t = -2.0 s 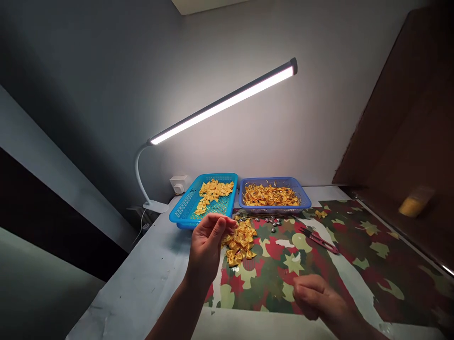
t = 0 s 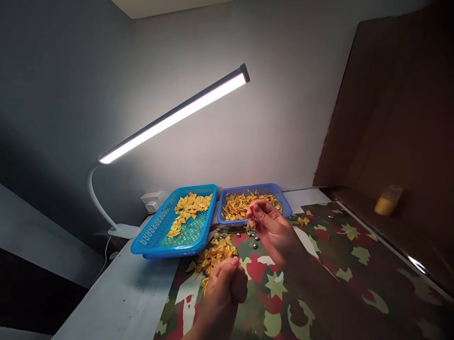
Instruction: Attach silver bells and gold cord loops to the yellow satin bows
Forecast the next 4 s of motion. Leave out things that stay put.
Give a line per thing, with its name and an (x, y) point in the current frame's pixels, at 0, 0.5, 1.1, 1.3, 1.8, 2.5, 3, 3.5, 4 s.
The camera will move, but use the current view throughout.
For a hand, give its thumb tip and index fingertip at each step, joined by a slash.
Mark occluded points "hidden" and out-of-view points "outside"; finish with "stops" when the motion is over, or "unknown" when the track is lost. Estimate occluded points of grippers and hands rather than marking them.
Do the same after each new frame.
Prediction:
needle with yellow thread: (247, 227) (245, 216) (263, 219) (266, 220) (258, 221) (246, 222) (242, 221) (245, 221) (250, 221)
left hand: (238, 255)/(225, 288) (240, 248)/(239, 227) (253, 242)/(253, 247) (249, 255)/(248, 260) (232, 251)/(233, 256) (251, 226)/(251, 223) (244, 223)/(244, 230) (243, 222)/(246, 227) (244, 240)/(242, 246)
right hand: (253, 205)/(252, 209) (248, 211)/(246, 217) (275, 188)/(275, 191) (280, 185)/(281, 188) (271, 189)/(270, 193) (244, 213)/(242, 219) (243, 213)/(242, 219) (245, 211)/(244, 218) (252, 203)/(252, 208)

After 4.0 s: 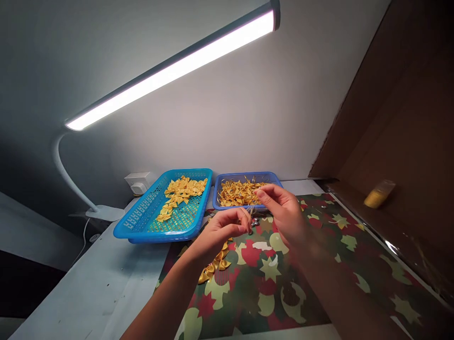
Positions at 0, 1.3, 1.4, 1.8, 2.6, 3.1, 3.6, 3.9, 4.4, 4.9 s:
needle with yellow thread: (253, 208) (323, 207) (316, 202) (282, 195) (276, 205) (296, 191) (292, 190) (295, 201) (299, 196) (298, 196)
left hand: (246, 227)/(243, 233) (246, 237)/(239, 248) (243, 225)/(240, 232) (242, 225)/(243, 210) (263, 234)/(262, 240) (241, 220)/(237, 224) (234, 219)/(230, 223) (245, 234)/(240, 235) (244, 235)/(239, 220) (243, 226)/(236, 216)
right hand: (257, 190)/(255, 194) (369, 151)/(367, 155) (354, 155)/(350, 158) (310, 171)/(305, 174) (291, 173)/(291, 177) (355, 156)/(353, 158) (352, 158)/(352, 159) (355, 158)/(354, 159) stops

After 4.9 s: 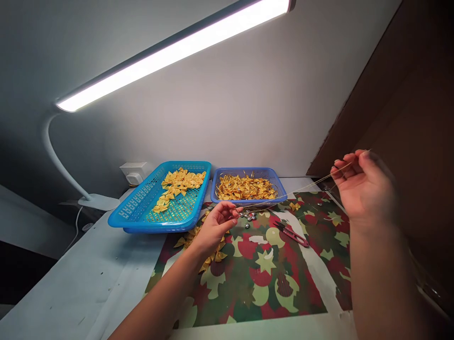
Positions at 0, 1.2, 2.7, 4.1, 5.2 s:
needle with yellow thread: (298, 191) (298, 203) (302, 207) (282, 198) (279, 183)
left hand: (241, 219)/(234, 210) (250, 247)/(248, 226) (258, 257)/(248, 235) (228, 202)/(204, 207) (195, 196)/(171, 194)
right hand: (358, 155)/(358, 155) (364, 155)/(363, 155) (341, 160)/(340, 162) (354, 170)/(355, 168) (354, 172)/(359, 166)

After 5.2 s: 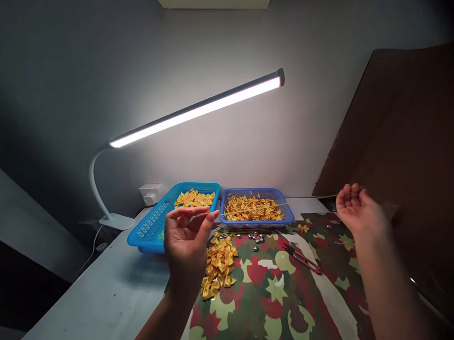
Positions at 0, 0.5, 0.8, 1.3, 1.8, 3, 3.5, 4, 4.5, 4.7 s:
needle with yellow thread: (284, 204) (286, 200) (313, 222) (331, 268) (323, 253) (304, 253) (308, 280) (298, 290) (305, 303) (310, 309)
left hand: (212, 216)/(192, 214) (203, 209)/(189, 208) (223, 220)/(214, 216) (240, 286)/(248, 277) (304, 255)/(305, 232) outside unknown

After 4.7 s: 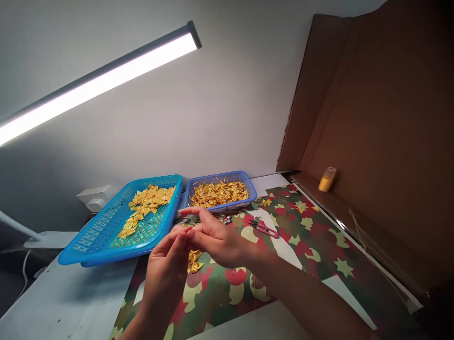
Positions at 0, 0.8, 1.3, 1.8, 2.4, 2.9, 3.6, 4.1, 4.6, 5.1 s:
needle with yellow thread: (252, 279) (255, 281) (244, 289) (253, 278) (264, 253) (286, 249) (257, 269) (270, 260) (268, 259) (261, 252)
yellow satin bow: hidden hidden hidden hidden hidden (193, 264) (197, 263) (223, 310) (230, 304) (217, 258)
small yellow bow with gold cord: (266, 203) (266, 203) (266, 203) (266, 203) (292, 202) (294, 195) (297, 206) stops
left hand: (187, 236)/(189, 231) (192, 260)/(195, 255) (194, 258)/(195, 259) (196, 251)/(200, 244) (199, 256)/(203, 248) (200, 257)/(195, 269) (205, 267)/(201, 265) (209, 270)/(214, 266) (233, 311)/(230, 306) (219, 263)/(220, 256)
right hand: (184, 233)/(177, 216) (216, 203)/(222, 220) (212, 226)/(216, 236) (255, 207)/(252, 212) (289, 193)/(290, 192) (289, 186)/(290, 183) (234, 225)/(233, 230) (232, 248)/(235, 261) (233, 251)/(237, 264) (230, 267)/(230, 281)

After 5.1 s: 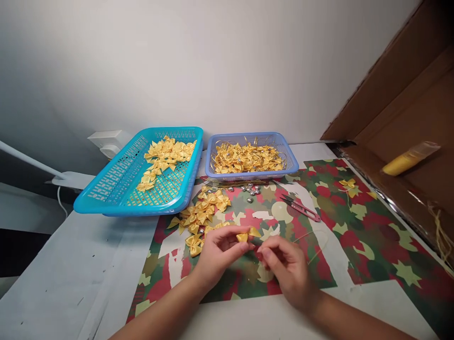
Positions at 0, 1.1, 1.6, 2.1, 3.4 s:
yellow satin bow: (248, 235) (250, 242) (250, 242) (253, 246) (253, 242)
right hand: (265, 248)/(263, 261) (256, 248)/(251, 256) (257, 249)/(251, 255) (257, 249)/(253, 258) (256, 242)/(254, 250)

